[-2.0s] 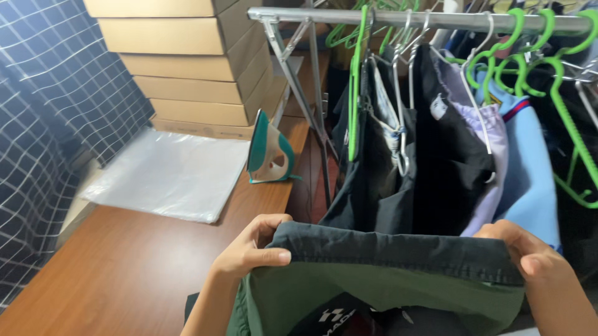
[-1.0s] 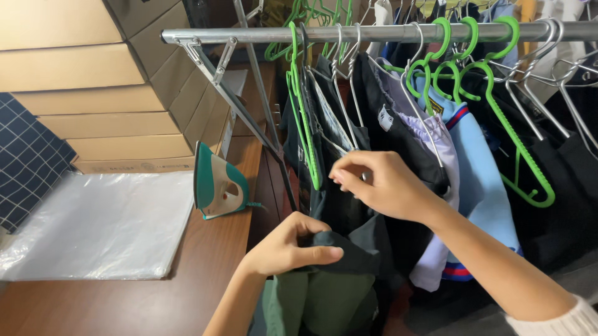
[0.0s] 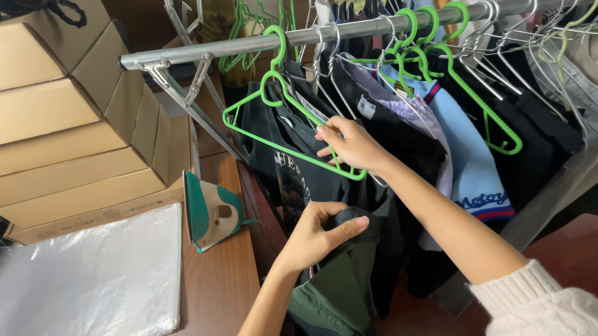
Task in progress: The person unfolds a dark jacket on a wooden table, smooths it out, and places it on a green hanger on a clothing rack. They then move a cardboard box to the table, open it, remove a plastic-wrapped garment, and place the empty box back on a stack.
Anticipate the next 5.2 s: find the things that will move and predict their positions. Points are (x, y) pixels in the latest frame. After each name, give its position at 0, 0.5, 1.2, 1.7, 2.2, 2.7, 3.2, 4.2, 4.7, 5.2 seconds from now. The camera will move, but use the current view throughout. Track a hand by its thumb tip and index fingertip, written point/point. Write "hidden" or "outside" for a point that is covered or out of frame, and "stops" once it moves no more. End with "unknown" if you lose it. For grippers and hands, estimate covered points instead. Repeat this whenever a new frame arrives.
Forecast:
green and black jacket: (335, 280) (363, 287) (361, 300) (390, 332) outside (412, 322) (442, 288) (415, 276) (400, 274) (396, 280)
green plastic hanger: (288, 121) (311, 105) (473, 179) (479, 214) (462, 235) (460, 239) (507, 231) (502, 227) (508, 229) (500, 234)
left hand: (366, 220)/(355, 235) (375, 210)/(363, 227) (334, 233)/(337, 241) (366, 262)/(362, 274) (427, 284)/(428, 290) (454, 256)/(448, 236) (468, 223)/(425, 207) (379, 196)/(356, 190) (324, 185)/(318, 219) (327, 178)/(338, 213)
right hand: (319, 127)/(319, 136) (342, 119)/(344, 128) (576, 208)/(558, 203) (565, 229)/(547, 230) (540, 250)/(513, 249) (500, 260)/(493, 271) (537, 257)/(527, 271) (538, 264)/(529, 273) (550, 268)/(553, 281) (542, 269)/(520, 260)

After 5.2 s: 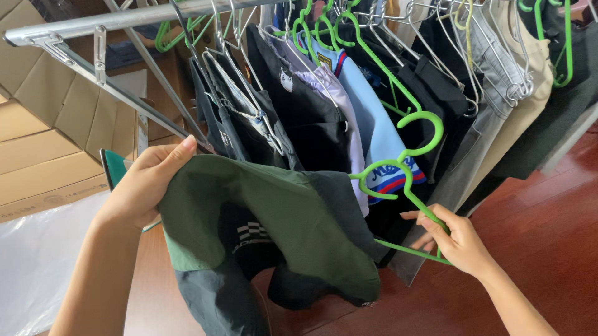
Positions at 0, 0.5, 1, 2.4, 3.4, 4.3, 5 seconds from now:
green and black jacket: (266, 233) (281, 224) (290, 230) (281, 228) (334, 260) (333, 269) (320, 241)
green plastic hanger: (388, 191) (376, 186) (366, 184) (335, 155) (325, 178) (329, 195) (320, 171)
left hand: (192, 139)/(210, 174) (188, 151)/(178, 174) (277, 173)/(271, 164) (257, 155)/(249, 163) (259, 189)/(243, 194) (271, 197)/(254, 204) (264, 183)/(252, 196)
right hand: (421, 221)/(408, 215) (408, 218)/(403, 226) (407, 211)/(403, 223) (364, 265)/(358, 263) (453, 225)/(486, 253) (433, 249)/(444, 282) (416, 218)/(407, 219)

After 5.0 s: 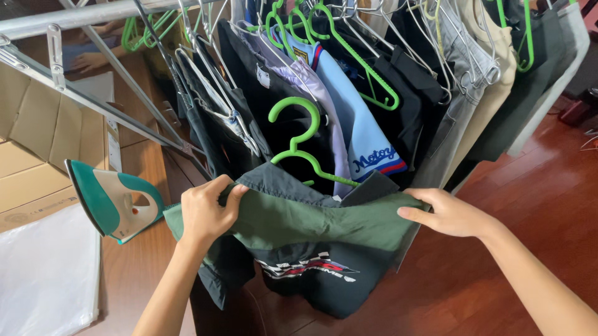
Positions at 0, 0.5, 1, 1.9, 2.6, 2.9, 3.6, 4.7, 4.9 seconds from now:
green and black jacket: (304, 238) (309, 235) (326, 238) (305, 235) (282, 247) (250, 244) (196, 190) (203, 166) (217, 168)
green plastic hanger: (299, 168) (333, 178) (355, 166) (316, 172) (219, 169) (176, 147) (114, 53) (137, 61) (137, 61)
left hand: (242, 184)/(231, 198) (273, 194)/(256, 200) (229, 205)/(213, 209) (219, 201)/(203, 208) (177, 186)/(170, 170) (173, 196)/(153, 178) (96, 162)/(99, 133) (204, 164)/(187, 138) (226, 176)/(208, 151)
right hand: (395, 207)/(388, 209) (393, 203)/(386, 200) (410, 192)/(422, 200) (419, 207)/(418, 207) (300, 256)/(284, 248) (204, 229)/(194, 224) (108, 129)/(114, 131) (197, 172)/(205, 171) (240, 189)/(242, 190)

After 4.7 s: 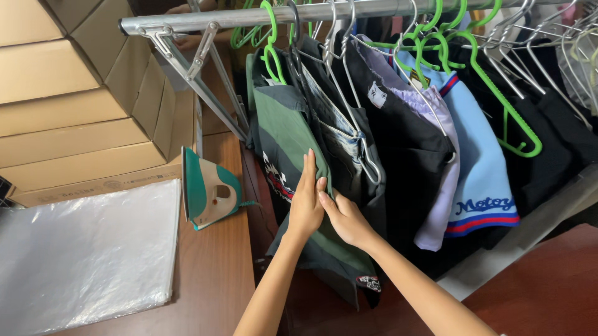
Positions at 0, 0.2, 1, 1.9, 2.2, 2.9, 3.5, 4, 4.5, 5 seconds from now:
green and black jacket: (294, 173) (304, 177) (306, 187) (306, 187) (306, 187) (306, 187) (306, 187) hidden hidden hidden
left hand: (324, 180)/(311, 150) (337, 194)/(323, 165) (223, 291)/(217, 270) outside outside outside outside outside outside outside
right hand: (316, 186)/(313, 184) (344, 208)/(340, 208) (361, 251)/(351, 237) outside/(179, 334) outside outside outside outside outside outside

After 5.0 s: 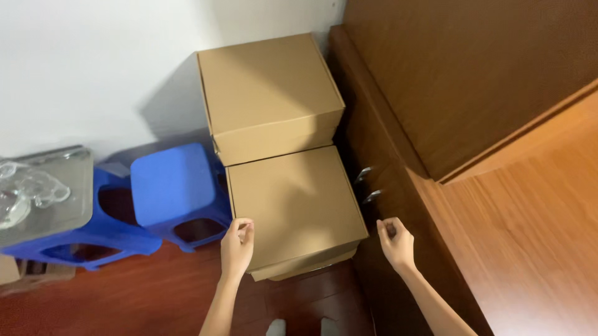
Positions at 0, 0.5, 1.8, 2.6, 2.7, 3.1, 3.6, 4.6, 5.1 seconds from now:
flat cardboard box: (294, 207) (294, 207) (306, 222) (340, 262) (352, 284) outside outside outside outside
left hand: (251, 226)/(250, 223) (243, 264)/(231, 259) (232, 303)/(228, 309) outside outside outside outside (518, 242)/(493, 250) (560, 210)/(528, 212)
right hand: (380, 223)/(381, 229) (358, 224)/(368, 223) (397, 252)/(397, 255) outside outside outside outside outside outside

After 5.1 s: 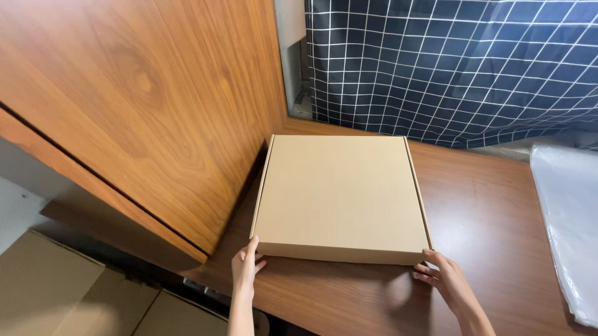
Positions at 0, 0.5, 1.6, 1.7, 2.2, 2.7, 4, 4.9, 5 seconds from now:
flat cardboard box: (341, 196) (332, 184) (329, 192) (329, 192) (329, 192) (331, 194) (329, 207) (336, 184) (336, 169)
left hand: (255, 239)/(257, 244) (251, 219)/(254, 223) (253, 217)/(230, 219) (253, 217)/(229, 218) (254, 218)/(230, 217) (252, 214)/(231, 206) (223, 208)/(237, 217) (215, 143)/(214, 120) (220, 121)/(216, 98)
right hand: (426, 251)/(416, 252) (417, 236)/(410, 238) (404, 234)/(418, 238) (406, 236)/(425, 242) (407, 236)/(415, 243) (406, 231)/(412, 234) (421, 246)/(413, 247) (486, 175)/(443, 163) (480, 161)/(443, 146)

